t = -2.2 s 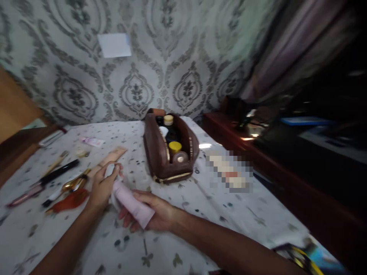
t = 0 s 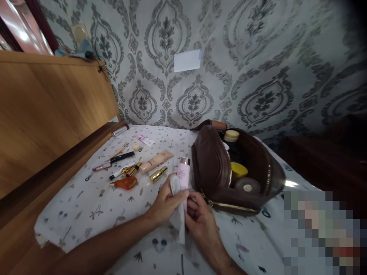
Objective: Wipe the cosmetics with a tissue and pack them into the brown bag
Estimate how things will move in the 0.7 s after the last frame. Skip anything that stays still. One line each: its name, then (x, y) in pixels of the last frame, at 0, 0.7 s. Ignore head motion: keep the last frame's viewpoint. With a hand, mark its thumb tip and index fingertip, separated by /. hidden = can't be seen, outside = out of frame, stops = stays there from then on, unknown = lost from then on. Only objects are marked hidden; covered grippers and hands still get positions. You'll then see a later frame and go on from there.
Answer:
pink cosmetic tube with silver cap: (183, 180) (190, 196)
white tissue: (178, 206) (164, 211)
left hand: (190, 189)/(182, 182) (189, 205)/(185, 206)
right hand: (172, 208)/(180, 197) (203, 191)/(197, 183)

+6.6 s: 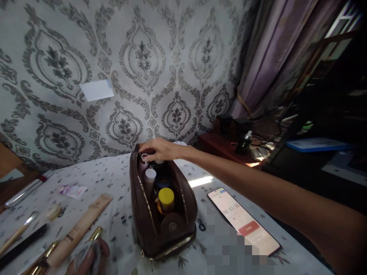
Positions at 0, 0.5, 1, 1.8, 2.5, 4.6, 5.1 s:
white tissue: hidden outside outside (42, 215) outside hidden outside
small cream-colored jar: (53, 212) (53, 212) (53, 212) (72, 237) (97, 270) outside (156, 183)
right hand: (142, 160)/(139, 155) (124, 216)/(108, 225) unknown

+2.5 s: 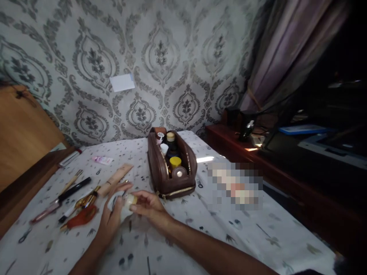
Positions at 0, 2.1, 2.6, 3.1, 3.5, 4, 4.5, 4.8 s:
white tissue: (120, 206) hidden (129, 215) (129, 214) (129, 212) (129, 213) stops
small cream-colored jar: (131, 201) (133, 197) (172, 147) (173, 149) (173, 150) (174, 153) stops
right hand: (131, 207)/(131, 197) (132, 208)/(135, 193) (169, 151)/(171, 141) (171, 149)/(171, 147) (171, 152)/(169, 150) (174, 156)/(171, 152) (173, 155)/(172, 152) (160, 159)/(162, 164)

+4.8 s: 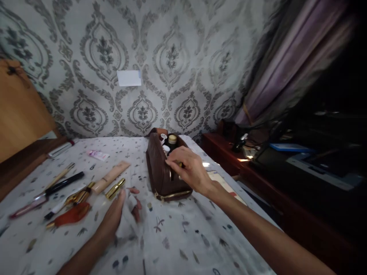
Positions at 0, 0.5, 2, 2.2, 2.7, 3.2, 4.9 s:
white tissue: (128, 216) (112, 207) (54, 191) (58, 187) (44, 186) (115, 212) (96, 192)
slim black cosmetic tube: (64, 183) (64, 183) (64, 183) (64, 183) (52, 169) (125, 182) (108, 185)
left hand: (126, 187)/(137, 193) (105, 178)/(115, 182) (52, 182)/(56, 173) (64, 188)/(61, 183) (56, 179)/(58, 180) (116, 188)/(121, 185) (72, 174)/(96, 170)
right hand: (166, 161)/(167, 166) (120, 196)/(127, 206) (110, 208)/(113, 214) (110, 208)/(114, 214) (111, 207)/(111, 207) (116, 204)/(111, 196) (115, 202)/(117, 198)

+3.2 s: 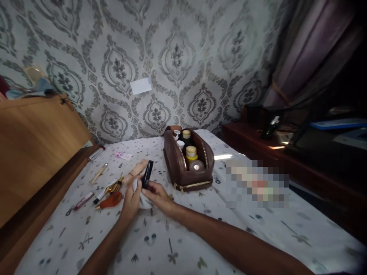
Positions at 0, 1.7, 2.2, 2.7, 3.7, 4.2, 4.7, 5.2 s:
white tissue: (142, 197) (126, 182) (130, 186) (138, 179) (139, 193) (134, 181) (136, 190) (141, 168)
slim black cosmetic tube: (147, 175) (134, 178) (131, 179) (137, 173) (150, 176) (154, 179) (154, 179) (150, 148)
left hand: (140, 178)/(144, 177) (108, 168)/(124, 165) (125, 169)/(130, 172) (137, 175)/(136, 175) (141, 174)/(143, 180) (130, 176)/(134, 177) (143, 187)/(144, 183) (141, 153)/(138, 154)
right hand: (142, 189)/(137, 185) (141, 189)/(142, 187) (138, 192)/(141, 193) (138, 195)/(147, 192) (148, 179)/(147, 176) (150, 176)/(150, 183) (156, 173)/(151, 184) (154, 175)/(151, 184)

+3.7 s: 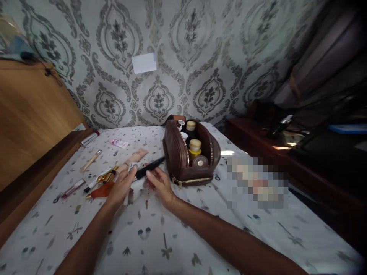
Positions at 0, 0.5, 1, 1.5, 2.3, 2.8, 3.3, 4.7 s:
white tissue: (135, 185) (130, 172) (132, 182) (140, 159) (182, 136) (183, 139) stops
slim black cosmetic tube: (149, 168) (152, 171) (153, 170) (152, 137) (199, 126) (200, 133) (203, 134) (204, 133)
left hand: (138, 165)/(140, 171) (126, 167)/(130, 168) (140, 179)/(141, 174) (141, 143)/(137, 143) (202, 125)/(199, 127) (202, 136)/(199, 136) (206, 131)/(205, 133) (204, 129)/(208, 126)
right hand: (146, 172)/(145, 167) (149, 169)/(148, 175) (156, 166)/(148, 176) stops

